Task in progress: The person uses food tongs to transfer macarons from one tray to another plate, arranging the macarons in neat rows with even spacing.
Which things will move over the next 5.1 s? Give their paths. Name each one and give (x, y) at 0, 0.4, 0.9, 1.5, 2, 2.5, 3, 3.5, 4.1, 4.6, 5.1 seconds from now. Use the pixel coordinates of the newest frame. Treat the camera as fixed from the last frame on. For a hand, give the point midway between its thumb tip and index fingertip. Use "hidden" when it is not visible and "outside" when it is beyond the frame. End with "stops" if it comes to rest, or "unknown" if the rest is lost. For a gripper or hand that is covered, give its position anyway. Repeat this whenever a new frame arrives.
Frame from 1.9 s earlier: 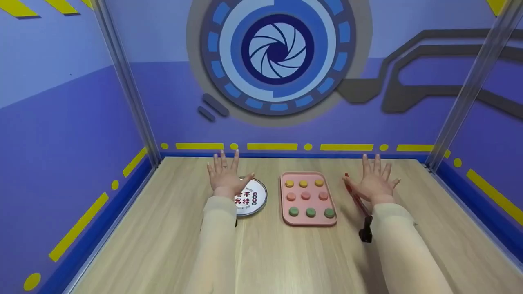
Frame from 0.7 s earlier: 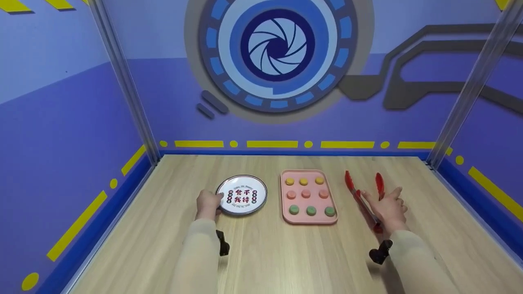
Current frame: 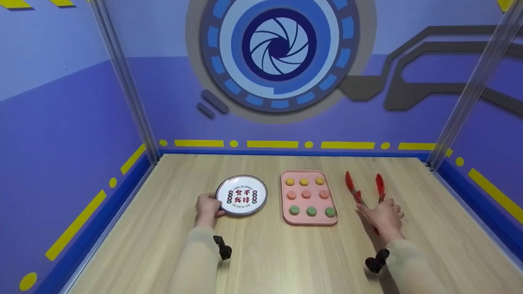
red food tongs: (370, 202) (370, 201) (371, 200) (373, 202) (375, 201) (375, 200) (364, 189) (341, 183) (320, 183) (313, 184) (312, 184)
right hand: (374, 209) (373, 209) (372, 210) (371, 212) (376, 209) (378, 208) (364, 199) (343, 195) (321, 194) (315, 194) (313, 195)

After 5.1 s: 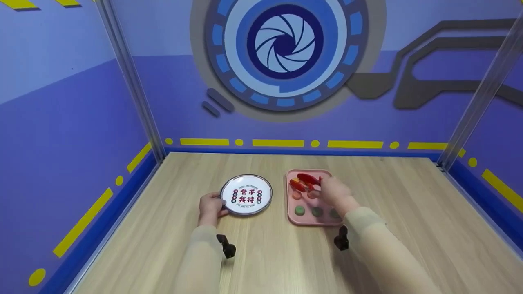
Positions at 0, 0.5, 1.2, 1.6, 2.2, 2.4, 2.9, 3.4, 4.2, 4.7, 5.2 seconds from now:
red food tongs: (317, 185) (316, 185) (314, 180) (297, 180) (273, 186) (265, 189) (256, 192) (256, 193) (257, 193) (270, 188) (298, 184)
yellow macaron: (296, 180) (296, 180) (292, 174) (276, 173) (252, 181) (245, 183) (238, 187) stops
right hand: (319, 195) (318, 195) (316, 191) (302, 190) (281, 198) (270, 200) (262, 204) (261, 205) (262, 204) (274, 200) (301, 196)

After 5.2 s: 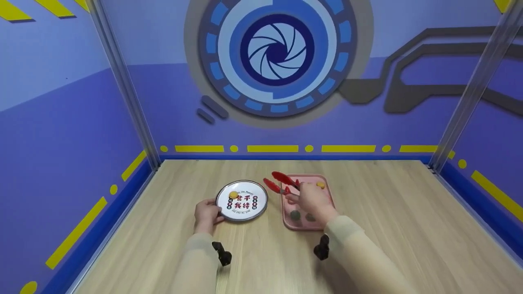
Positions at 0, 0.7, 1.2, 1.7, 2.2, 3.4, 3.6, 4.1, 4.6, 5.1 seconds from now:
red food tongs: (293, 189) (322, 187) (325, 187) (324, 189) (323, 189) (323, 188) (323, 188) (323, 186) (306, 184) (286, 188)
yellow macaron: (304, 186) (304, 186) (304, 186) (304, 186) (304, 186) (306, 184) (306, 184) (304, 182) (285, 180) (266, 185)
right hand: (296, 200) (322, 201) (328, 200) (327, 200) (327, 200) (328, 198) (328, 198) (325, 196) (310, 195) (292, 199)

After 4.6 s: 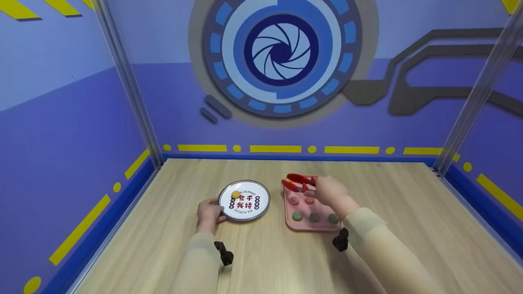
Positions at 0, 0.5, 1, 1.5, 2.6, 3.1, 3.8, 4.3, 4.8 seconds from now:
red food tongs: (309, 185) (289, 188) (275, 192) (265, 196) (266, 197) (268, 198) (269, 196) (295, 190) (322, 187)
yellow macaron: (288, 180) (268, 185) (255, 189) (247, 193) stops
right hand: (312, 196) (294, 199) (280, 201) (269, 204) (273, 208) (274, 207) (275, 208) (297, 203) (325, 196)

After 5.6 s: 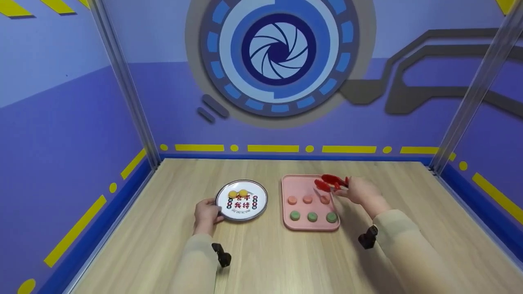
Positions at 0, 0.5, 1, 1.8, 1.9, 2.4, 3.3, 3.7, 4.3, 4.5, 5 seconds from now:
red food tongs: (342, 185) (341, 187) (339, 187) (336, 184) (333, 183) (314, 183) (279, 192) (275, 195) (277, 195) (280, 194) (299, 192)
yellow macaron: (321, 185) (321, 185) (321, 184) (315, 179) (312, 178) (290, 178) (257, 189) (254, 192) stops
right hand: (343, 196) (342, 196) (342, 197) (338, 193) (335, 193) (317, 193) (283, 203) (281, 205) (283, 207) (285, 207) (301, 203)

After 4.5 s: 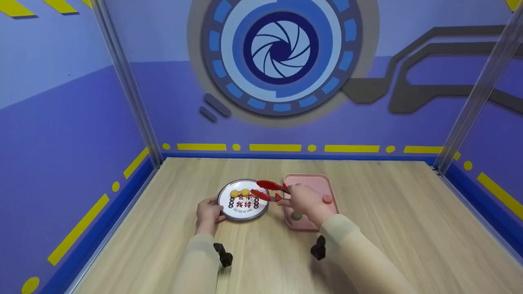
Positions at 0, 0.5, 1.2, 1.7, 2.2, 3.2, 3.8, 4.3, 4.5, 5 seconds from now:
red food tongs: (282, 194) (300, 191) (321, 202) (321, 201) (320, 202) (305, 197) (281, 198) (264, 200) (261, 201) (257, 203)
pink macaron: (294, 199) (294, 199) (294, 199) (294, 199) (294, 198) (277, 193) (254, 195) (240, 198) (236, 199) (234, 201)
right hand: (287, 206) (303, 203) (325, 213) (325, 212) (324, 212) (309, 208) (285, 209) (270, 210) (267, 212) (263, 212)

